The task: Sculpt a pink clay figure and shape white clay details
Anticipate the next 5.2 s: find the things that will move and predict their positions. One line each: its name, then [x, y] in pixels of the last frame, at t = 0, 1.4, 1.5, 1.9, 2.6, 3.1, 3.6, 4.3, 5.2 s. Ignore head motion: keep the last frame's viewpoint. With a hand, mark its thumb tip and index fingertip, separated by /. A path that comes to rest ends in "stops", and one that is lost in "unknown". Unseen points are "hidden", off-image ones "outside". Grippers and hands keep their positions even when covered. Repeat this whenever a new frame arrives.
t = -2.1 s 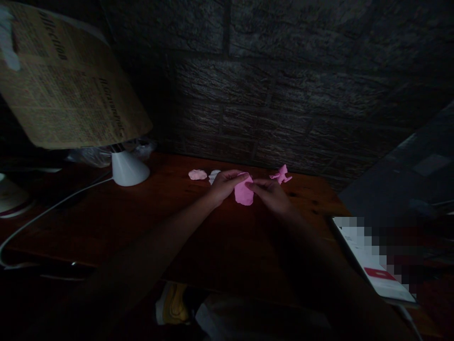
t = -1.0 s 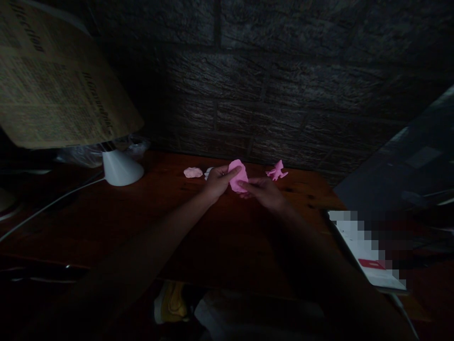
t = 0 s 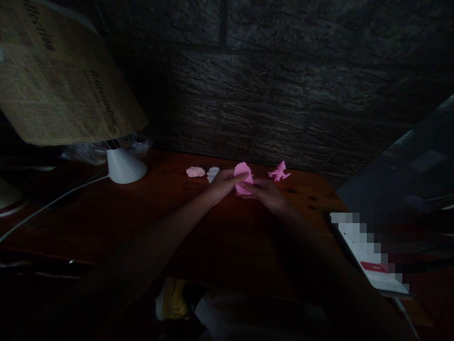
left hand: [249, 174]/[249, 176] [246, 172]/[246, 173] [245, 170]/[245, 173] [250, 174]/[245, 181] [245, 168]/[243, 177] [244, 168]/[243, 168] [250, 176]/[248, 175] [247, 173]/[247, 175] [249, 173]/[242, 180]
right hand: [240, 183]/[237, 187] [238, 183]/[236, 189] [239, 182]/[236, 189] [238, 182]/[236, 187] [238, 180]/[238, 190] [238, 184]/[239, 188] [256, 166]/[252, 178] [249, 171]/[244, 173] [253, 170]/[250, 172]

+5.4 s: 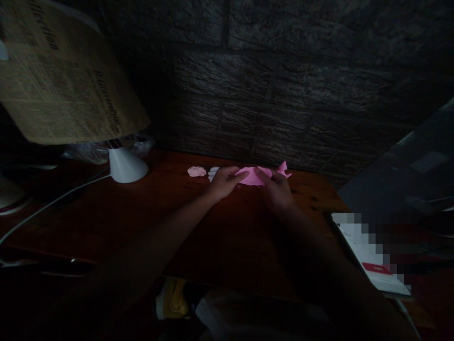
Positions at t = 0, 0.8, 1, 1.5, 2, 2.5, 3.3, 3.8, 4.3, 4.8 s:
left hand: [251, 173]/[242, 182] [250, 174]/[248, 181] [247, 170]/[244, 179] [246, 168]/[244, 178] [247, 168]/[244, 177] [246, 170]/[244, 177] [246, 169]/[245, 177] [246, 168]/[248, 174] [243, 165]/[243, 171] [246, 167]/[247, 172]

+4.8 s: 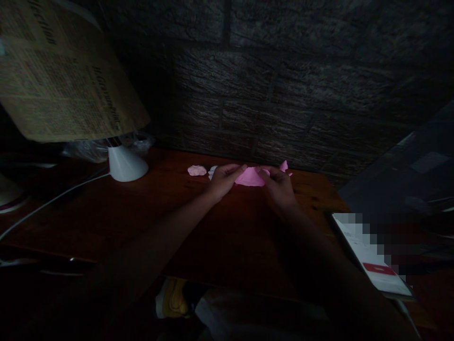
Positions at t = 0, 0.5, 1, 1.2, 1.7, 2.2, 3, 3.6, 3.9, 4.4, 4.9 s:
pink clay sheet: [250, 177] [250, 179] [253, 173] [252, 176] [255, 174] [256, 173] [249, 167] [246, 174] [247, 178] [249, 186] [249, 187]
left hand: [247, 166]/[247, 171] [248, 169]/[247, 171] [246, 165]/[246, 173] [244, 165]/[245, 173] [248, 167]/[245, 175] [248, 167]/[246, 176] [243, 163]/[238, 172] [244, 168]/[241, 170] [246, 170]/[244, 171] [248, 173]/[247, 170] [248, 171]/[248, 170]
right hand: [256, 168]/[253, 171] [253, 171]/[251, 172] [259, 166]/[257, 167] [256, 169]/[255, 168] [258, 167]/[258, 165] [256, 169]/[258, 165] [254, 169]/[258, 178] [246, 178]/[244, 175] [249, 175]/[246, 174] [251, 172]/[249, 168] [251, 172]/[249, 172]

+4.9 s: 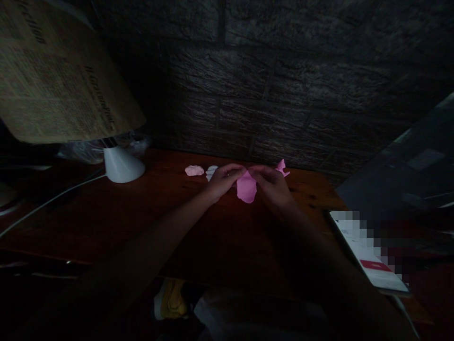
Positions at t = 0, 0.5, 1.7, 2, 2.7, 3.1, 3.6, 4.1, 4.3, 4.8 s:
pink clay sheet: [247, 187] [247, 187] [249, 186] [249, 186] [248, 185] [248, 183] [249, 181] [248, 179] [248, 177] [249, 173]
left hand: [245, 171]/[245, 170] [247, 174]/[246, 170] [248, 175]/[247, 171] [247, 173]/[246, 172] [248, 176]/[248, 173] [247, 174]/[246, 172] [246, 175]/[246, 171] [247, 176]/[246, 173] [247, 174]/[246, 174] [250, 184]/[249, 173]
right hand: [248, 171]/[246, 171] [248, 173]/[247, 170] [248, 171]/[249, 168] [248, 173]/[249, 168] [247, 174]/[249, 168] [248, 173]/[248, 170] [249, 174]/[248, 170] [248, 175]/[250, 169] [249, 176]/[250, 167] [248, 175]/[252, 163]

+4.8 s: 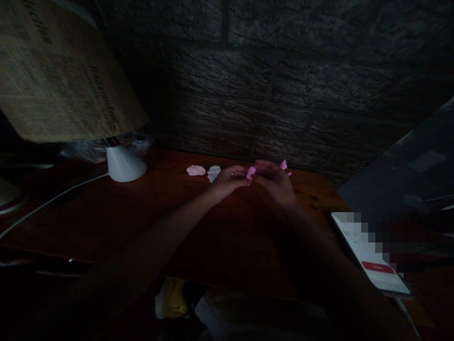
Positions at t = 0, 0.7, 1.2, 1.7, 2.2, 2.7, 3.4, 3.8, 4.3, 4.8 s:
left hand: [251, 184]/[250, 173] [249, 178]/[248, 173] [248, 175]/[250, 168] [251, 174]/[249, 164] [252, 173]/[250, 166] [248, 170]/[247, 164] stops
right hand: [250, 176]/[253, 164] [246, 178]/[246, 172] [248, 176]/[249, 169] [250, 171]/[249, 171] [252, 169]/[248, 172] [254, 170]/[248, 171] [251, 174]/[248, 173] [254, 170]/[251, 169] [248, 174]/[247, 172] [250, 174]/[249, 173]

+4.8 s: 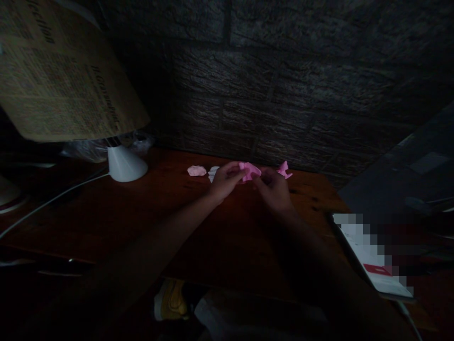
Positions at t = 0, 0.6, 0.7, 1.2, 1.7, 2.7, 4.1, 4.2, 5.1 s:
right hand: [251, 175]/[251, 174] [252, 176]/[250, 175] [252, 176]/[250, 175] [254, 175]/[252, 173] [253, 176]/[251, 174] [261, 171]/[264, 169] [253, 173]/[256, 172] [251, 174]/[254, 172] [250, 171]/[247, 169]

